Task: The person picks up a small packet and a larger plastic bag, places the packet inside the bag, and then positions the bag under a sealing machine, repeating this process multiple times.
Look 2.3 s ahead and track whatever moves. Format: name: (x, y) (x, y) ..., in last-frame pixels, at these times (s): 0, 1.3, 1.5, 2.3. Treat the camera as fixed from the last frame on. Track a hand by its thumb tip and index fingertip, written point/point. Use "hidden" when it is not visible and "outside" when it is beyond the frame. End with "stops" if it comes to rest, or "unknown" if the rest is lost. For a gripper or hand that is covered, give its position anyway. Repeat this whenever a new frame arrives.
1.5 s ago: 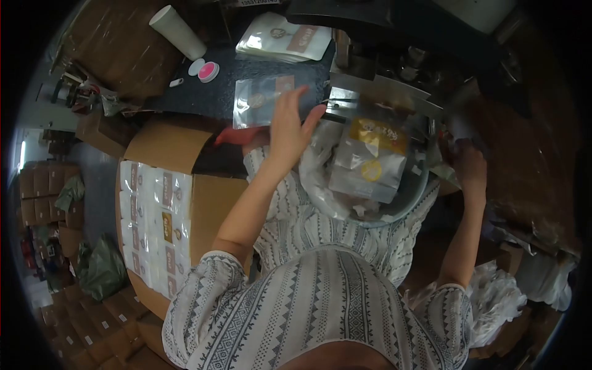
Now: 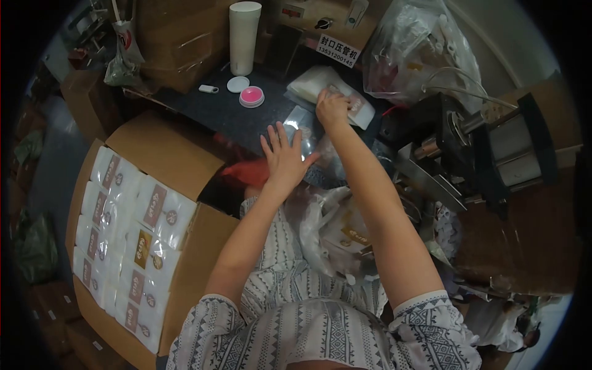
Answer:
clear pouch with brown label: (312, 143) (337, 103) stops
clear pouch with gold label: (348, 236) (350, 246) (347, 246) (306, 141)
left hand: (315, 153)/(298, 130) (356, 225)/(350, 217) (355, 237)/(350, 230) (295, 207)/(280, 201)
right hand: (322, 100)/(327, 90) (374, 256)/(380, 250) (357, 272)/(365, 259) (356, 255)/(354, 251)

